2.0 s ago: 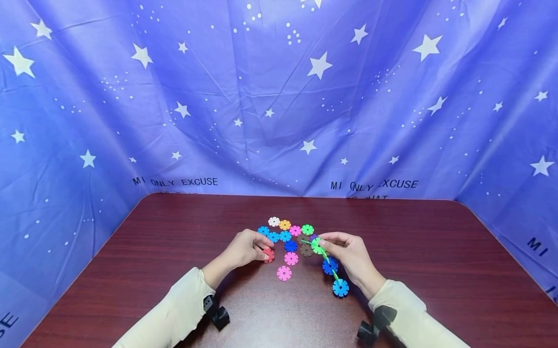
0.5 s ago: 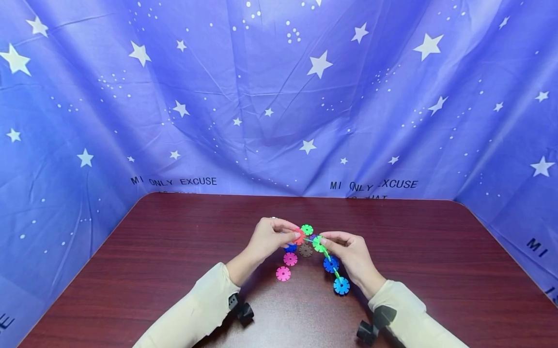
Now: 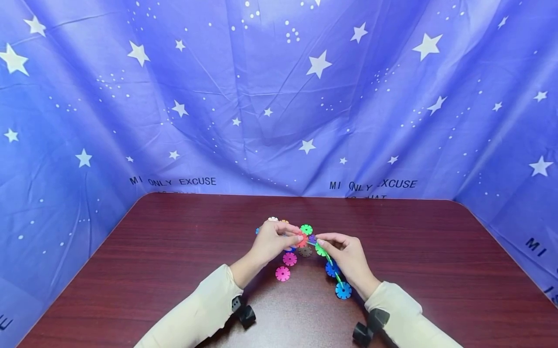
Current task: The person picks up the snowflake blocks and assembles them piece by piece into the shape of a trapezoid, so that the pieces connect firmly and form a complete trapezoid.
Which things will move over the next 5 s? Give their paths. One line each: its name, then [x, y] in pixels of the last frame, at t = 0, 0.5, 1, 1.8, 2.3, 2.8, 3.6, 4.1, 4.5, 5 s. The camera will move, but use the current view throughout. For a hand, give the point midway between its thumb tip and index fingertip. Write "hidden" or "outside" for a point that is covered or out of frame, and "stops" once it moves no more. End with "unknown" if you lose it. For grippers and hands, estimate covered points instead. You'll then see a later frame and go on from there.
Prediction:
blue snowflake block: [258, 230] [258, 230] [258, 230] [258, 230] [258, 230] [261, 231] [270, 236] [284, 236] [289, 235] [292, 235]
left hand: [306, 237] [305, 238] [308, 240] [278, 223] [264, 229] [266, 233] [276, 235] [290, 236] [294, 237] [297, 236]

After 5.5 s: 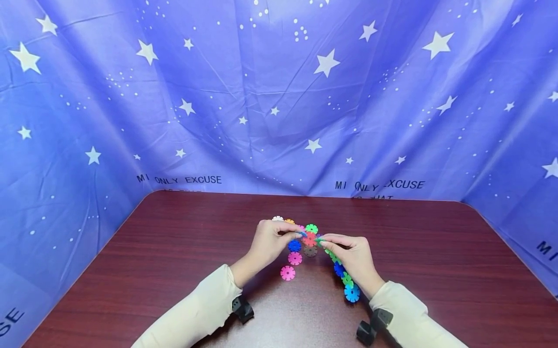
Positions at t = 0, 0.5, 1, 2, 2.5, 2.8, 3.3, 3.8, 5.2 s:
light blue snowflake block: [277, 236] [277, 236] [277, 236] [276, 237] [275, 238] [273, 239] [272, 241] [280, 234] [292, 230]
left hand: [307, 234] [302, 233] [279, 226] [282, 239] [280, 240] [279, 240] [276, 240] [284, 232] [295, 225]

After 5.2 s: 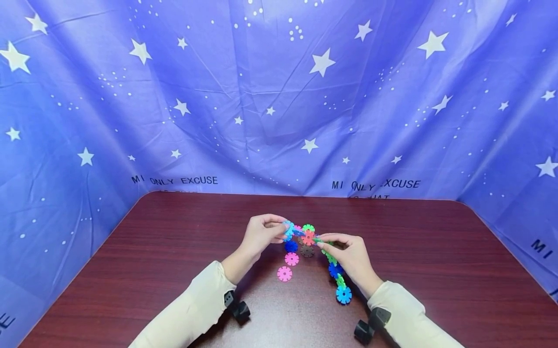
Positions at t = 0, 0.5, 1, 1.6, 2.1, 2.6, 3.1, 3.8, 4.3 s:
chain of linked snowflake blocks: [332, 262] [334, 267] [342, 278] stops
red snowflake block: [308, 238] [311, 241] [321, 254] stops
blue snowflake block: [298, 233] [303, 235] [314, 241] stops
light blue snowflake block: [289, 230] [296, 229] [307, 236] stops
left hand: [291, 226] [298, 227] [310, 232] [311, 231] [312, 232] [292, 222] [274, 218] [278, 220] [278, 222]

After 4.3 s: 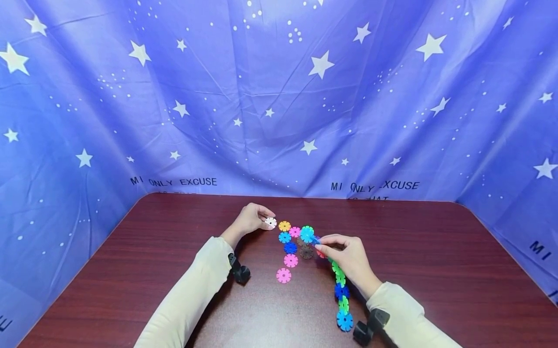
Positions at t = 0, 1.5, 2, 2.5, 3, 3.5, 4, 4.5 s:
chain of linked snowflake blocks: [340, 279] [335, 277] [326, 278] [323, 279] [323, 282] [319, 290] [301, 291] [286, 288]
red snowflake block: [321, 254] [322, 250] [316, 251] [314, 251] [314, 254] [317, 258] [313, 264] hidden
blue snowflake block: [315, 241] [319, 236] [315, 237] [313, 238] [313, 239] [317, 245] [317, 253] hidden
light blue snowflake block: [307, 235] [312, 228] [309, 228] [307, 228] [307, 229] [313, 234] [317, 240] [322, 256]
white snowflake block: [270, 223] [267, 224] [294, 245] [301, 244] [303, 244] [308, 247] [308, 250] [310, 261]
left hand: [278, 223] [269, 224] [295, 243] [302, 245] [303, 244] [309, 247] [309, 250] [313, 258]
right hand: [321, 246] [325, 241] [320, 242] [318, 242] [317, 243] [321, 233] [322, 241] [328, 257]

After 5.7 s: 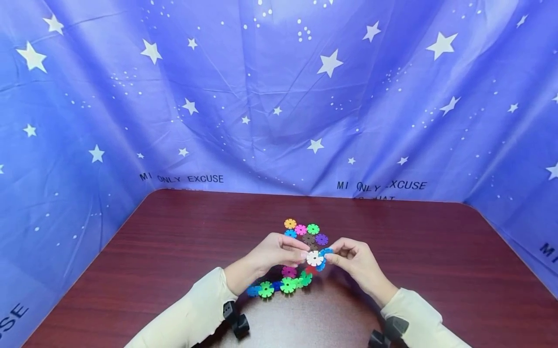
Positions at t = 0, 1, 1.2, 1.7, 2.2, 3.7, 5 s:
red snowflake block: [310, 270] [318, 275] [318, 276] [317, 274] [315, 271] [316, 270] [325, 276]
blue snowflake block: [321, 266] [326, 266] [326, 267] [325, 267] [324, 267] [325, 265] [336, 274]
light blue snowflake block: [326, 253] [331, 254] [331, 255] [331, 255] [332, 254] [332, 252] [348, 260]
white snowflake block: [315, 258] [319, 260] [320, 259] [320, 259] [321, 258] [322, 256] [332, 266]
pink snowflake block: [289, 272] [289, 272] [289, 270] [286, 268] [302, 258] [312, 256] [321, 261]
left hand: [311, 255] [294, 271] [295, 273] [291, 270] [307, 258] [315, 256] [301, 248]

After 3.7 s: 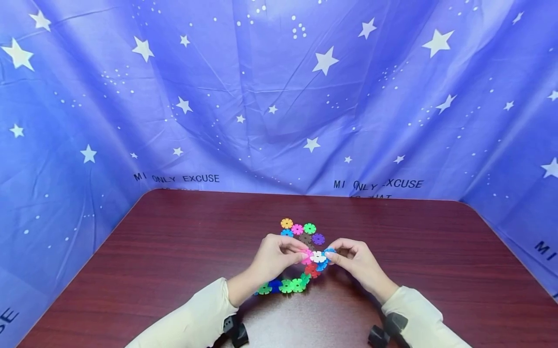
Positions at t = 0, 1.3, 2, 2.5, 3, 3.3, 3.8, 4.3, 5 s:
chain of linked snowflake blocks: [287, 286] [294, 285] [296, 291] [296, 289] [296, 284] [296, 282] [296, 281] [295, 282] [298, 289]
red snowflake block: [312, 271] [322, 276] [324, 279] [324, 277] stops
blue snowflake block: [322, 265] [332, 274] stops
light blue snowflake block: [329, 252] [344, 260] stops
white snowflake block: [318, 256] [329, 266] [330, 268] [331, 268] [330, 265] [331, 265] [331, 265] [330, 269] [333, 271]
pink snowflake block: [308, 256] [317, 261] stops
pink snowflake block: [294, 257] [294, 257] [294, 257] [291, 260] [292, 255] [299, 257] [304, 260] [307, 264] [310, 266]
left hand: [311, 256] [297, 248] [297, 256] [298, 262] [296, 256] [303, 257] [307, 259] [308, 261] [312, 262]

